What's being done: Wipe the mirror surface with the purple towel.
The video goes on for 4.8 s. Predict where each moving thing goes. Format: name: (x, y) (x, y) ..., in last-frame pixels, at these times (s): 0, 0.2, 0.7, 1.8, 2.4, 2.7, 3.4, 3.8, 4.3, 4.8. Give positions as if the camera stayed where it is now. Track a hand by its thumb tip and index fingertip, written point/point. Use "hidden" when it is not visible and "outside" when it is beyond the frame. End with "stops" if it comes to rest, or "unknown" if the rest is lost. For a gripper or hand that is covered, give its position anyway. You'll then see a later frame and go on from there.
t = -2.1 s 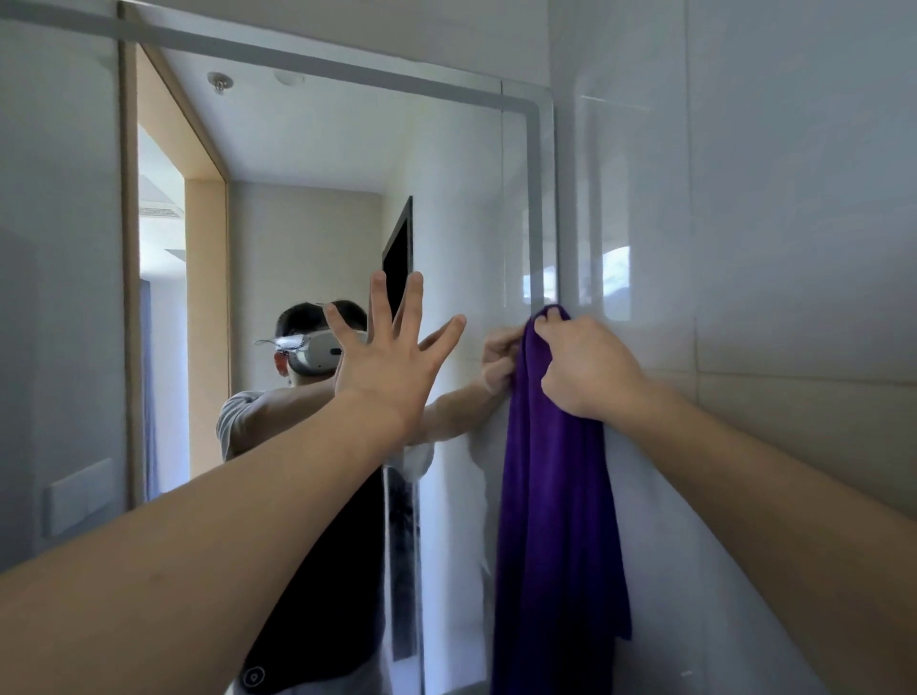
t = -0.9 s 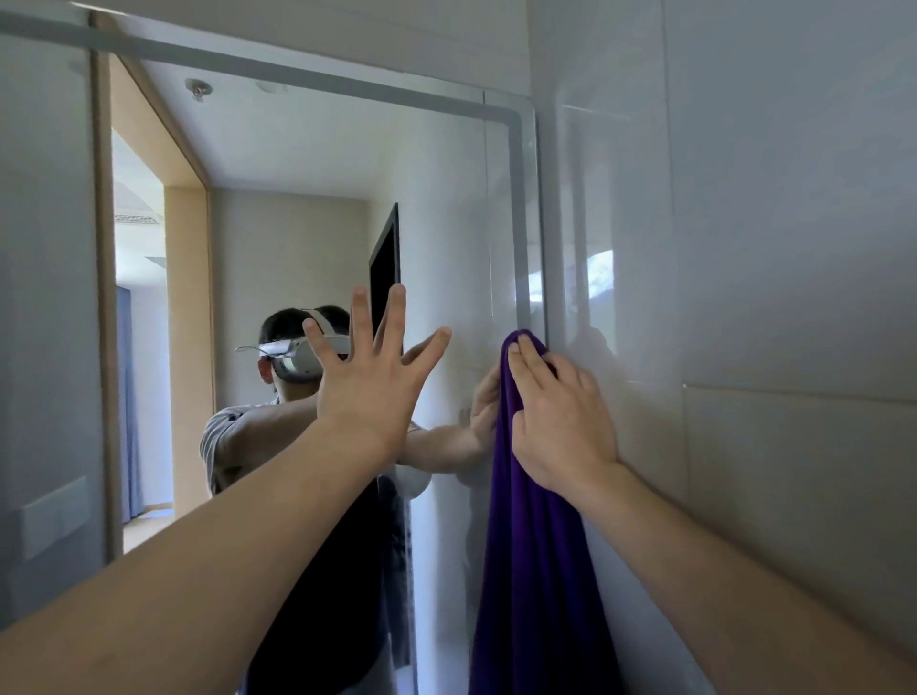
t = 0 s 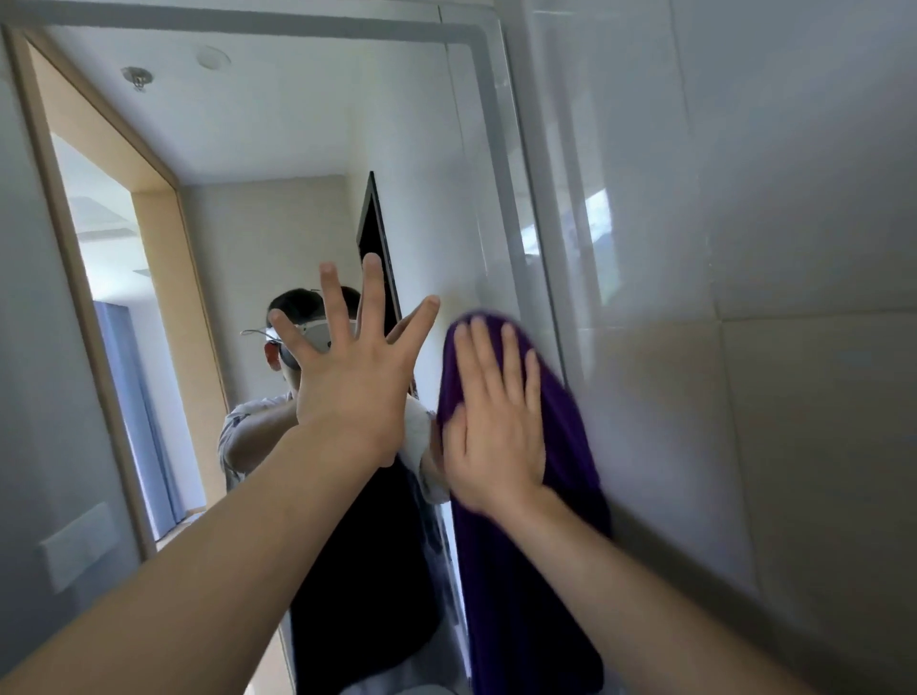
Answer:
purple towel: (519, 523) (531, 564) (519, 545) (527, 547) (417, 565) (461, 441) (458, 413) (424, 473) (316, 481) (386, 398)
left hand: (376, 433)/(428, 286) (375, 443)/(426, 286) (379, 442)/(426, 286) (288, 446)/(333, 266) (272, 447)/(291, 262) (277, 446)/(293, 259) (276, 447)/(289, 260) (235, 446)/(255, 261) (119, 472)/(87, 251) (109, 467)/(89, 256)
right hand: (463, 414)/(469, 326) (483, 514)/(465, 431) (456, 464)/(453, 384) (477, 427)/(461, 336) (336, 507)/(310, 412) (413, 287)/(425, 203) (411, 274)/(433, 190) (366, 431)/(326, 344) (222, 390)/(210, 282) (286, 267)/(286, 174)

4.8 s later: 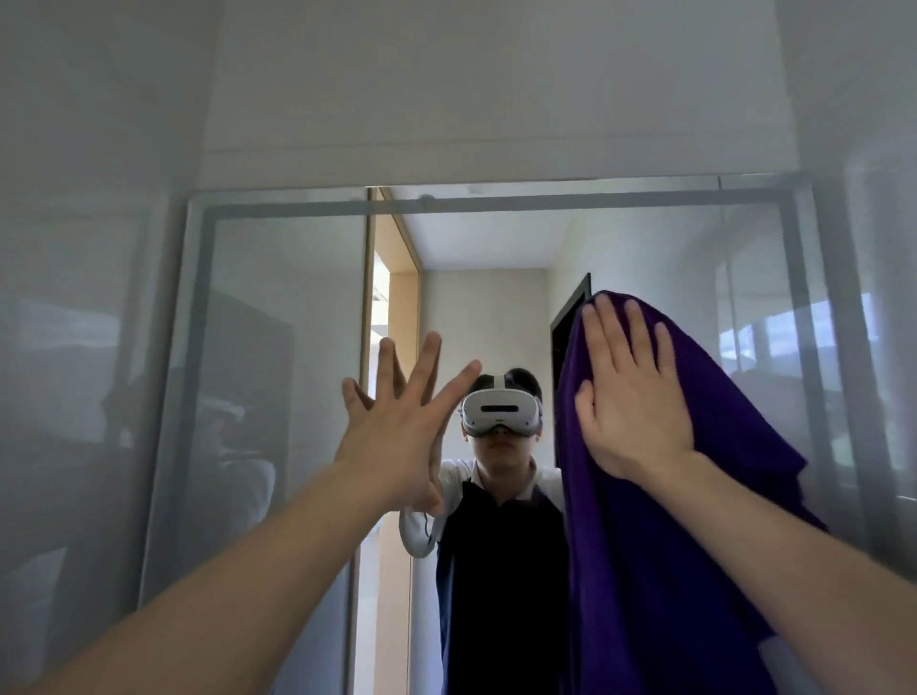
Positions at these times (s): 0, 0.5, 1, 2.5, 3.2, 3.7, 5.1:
purple towel: (666, 516) (612, 542) (561, 516) (735, 446) (685, 379) (689, 355) (678, 333)
left hand: (441, 506)/(473, 357) (445, 504)/(472, 357) (449, 502)/(469, 354) (664, 526)/(647, 436) (664, 294)/(647, 219) (696, 240)/(690, 177) (680, 210)/(653, 160)
right hand: (590, 380)/(602, 308) (594, 424)/(608, 347) (504, 473)/(484, 387) (673, 316)/(678, 246) (701, 278)/(730, 210) (720, 237)/(790, 187) (711, 218)/(756, 159)

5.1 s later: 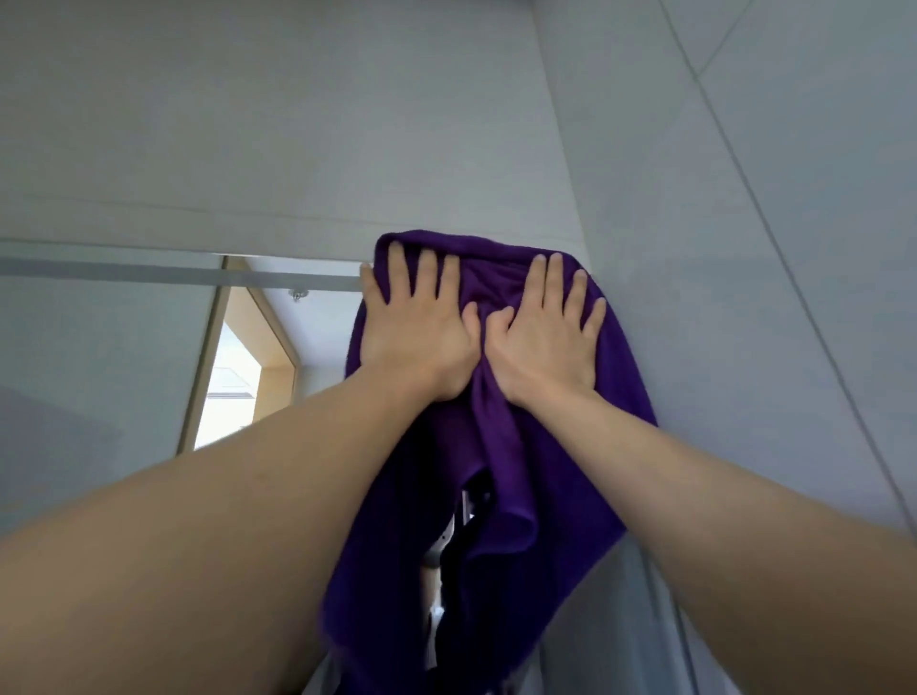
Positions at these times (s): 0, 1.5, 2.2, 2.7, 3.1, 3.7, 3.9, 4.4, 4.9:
purple towel: (487, 437) (20, 545) (266, 488) (545, 504) (497, 511) (45, 596) (25, 644) (108, 494) (72, 559)
left hand: (473, 301)/(448, 250) outside (232, 344)/(218, 281) (516, 358)/(502, 303) (441, 396)/(442, 325) outside outside (50, 353)/(63, 267) (9, 418)/outside
right hand: (508, 312)/(545, 259) (32, 357)/(90, 269) (268, 349)/(296, 276) (541, 376)/(557, 314) (513, 381)/(551, 317) (107, 435)/(158, 335) (90, 472)/(132, 364) (152, 345)/(190, 267) (111, 373)/(164, 289)

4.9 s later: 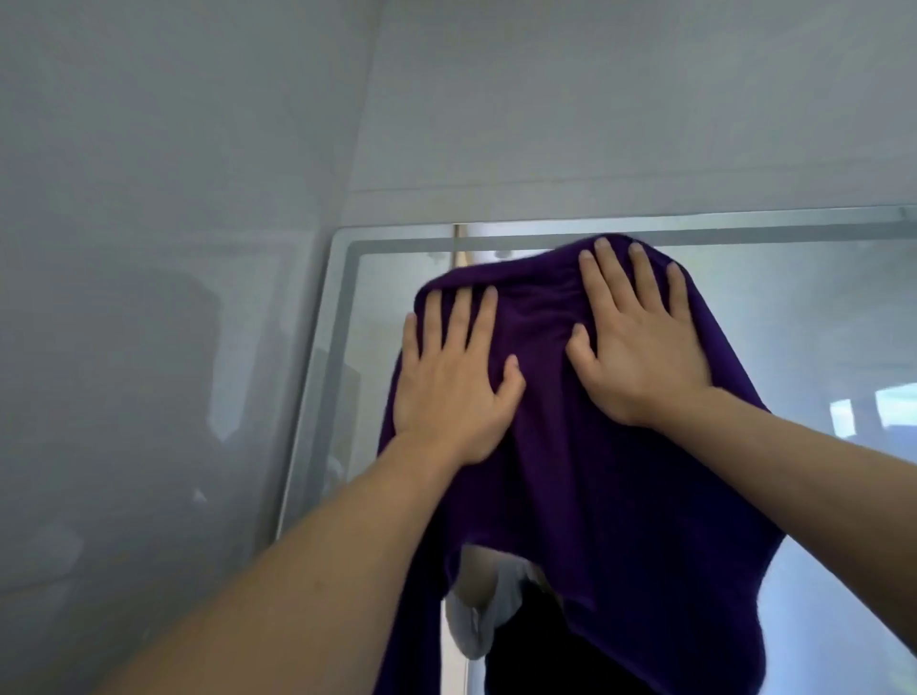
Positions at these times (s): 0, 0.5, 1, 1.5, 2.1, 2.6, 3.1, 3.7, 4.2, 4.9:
purple towel: (566, 466) (521, 482) (456, 410) (446, 499) (498, 465) (459, 434) (501, 411) (522, 427) (486, 420) (649, 393)
left hand: (511, 357)/(486, 286) (436, 395)/(414, 318) (396, 312)/(377, 250) (388, 382)/(370, 325) (417, 354)/(391, 293) (407, 310)/(382, 256) (454, 292)/(440, 227) (507, 281)/(488, 226) (455, 272)/(425, 232) (608, 308)/(605, 238)
right hand: (578, 323)/(594, 252) (504, 355)/(508, 282) (451, 285)/(459, 223) (440, 380)/(438, 309) (476, 343)/(476, 273) (442, 312)/(445, 250) (521, 296)/(514, 232) (575, 351)/(553, 276) (510, 338)/(504, 266) (744, 299)/(737, 227)

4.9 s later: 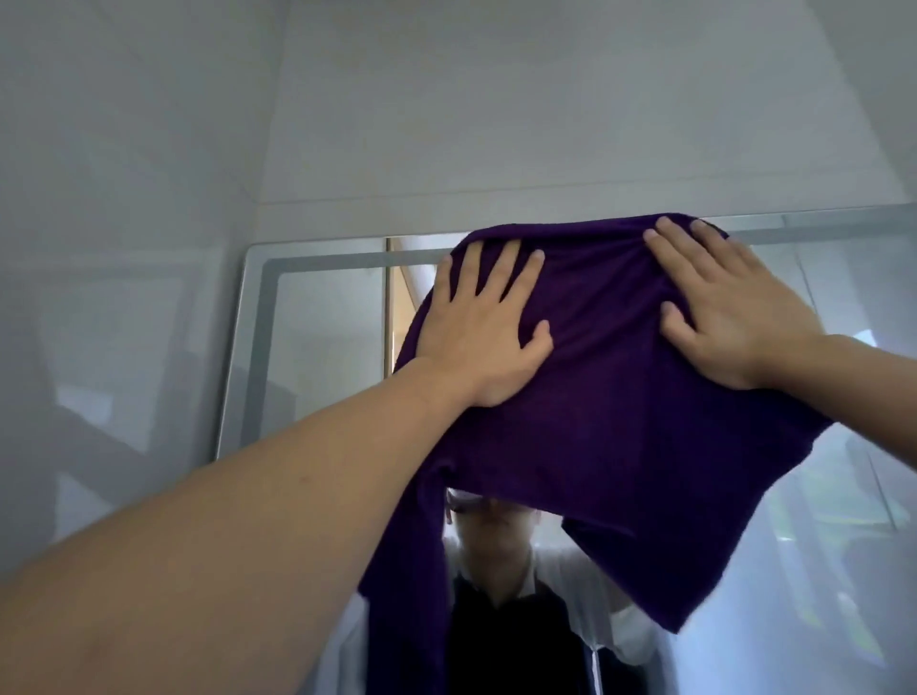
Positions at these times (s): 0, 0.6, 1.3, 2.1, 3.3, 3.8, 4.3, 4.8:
purple towel: (587, 401) (341, 427) (804, 423) (785, 401) (341, 574) (441, 559) (530, 557) (641, 668)
left hand: (543, 321)/(536, 250) (327, 300)/(289, 248) (771, 309)/(766, 235) (824, 300)/(795, 232) (304, 458)/(280, 392) (381, 477)/(365, 391) (463, 503)/(457, 410) (567, 604)/(562, 487)
right hand: (666, 305)/(655, 236) (387, 334)/(383, 261) (905, 341)/(891, 266) (858, 307)/(890, 238) (369, 474)/(384, 384) (495, 469)/(500, 377) (594, 492)/(603, 395) (701, 578)/(697, 465)

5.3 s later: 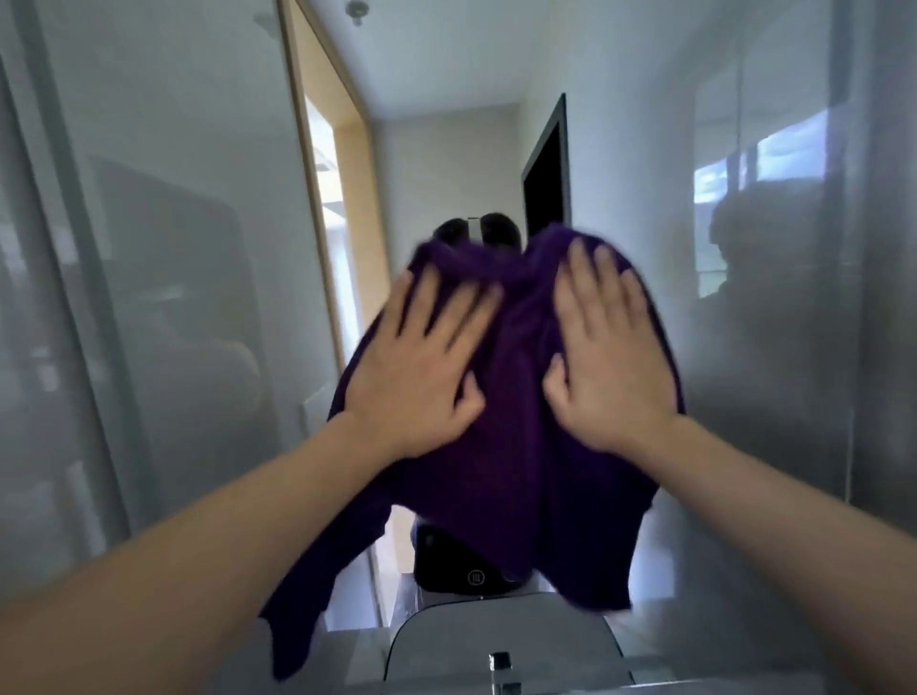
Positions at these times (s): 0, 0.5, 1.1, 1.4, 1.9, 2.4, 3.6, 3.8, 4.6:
purple towel: (509, 423) (565, 463) (652, 430) (760, 421) (799, 407) (706, 401) (812, 448) (813, 474) (739, 612)
left hand: (467, 374)/(484, 288) (517, 422)/(548, 354) (641, 378)/(657, 308) (607, 304)/(631, 239) (620, 300)/(620, 228) (614, 301)/(630, 226) (623, 359)/(631, 257) (596, 463)/(614, 343) (551, 459)/(603, 331)
right hand: (557, 358)/(562, 265) (616, 403)/(600, 315) (710, 361)/(722, 265) (718, 323)/(761, 216) (725, 314)/(763, 224) (684, 260)/(745, 179) (778, 299)/(837, 218) (716, 345)/(758, 263) (727, 477)/(736, 388)

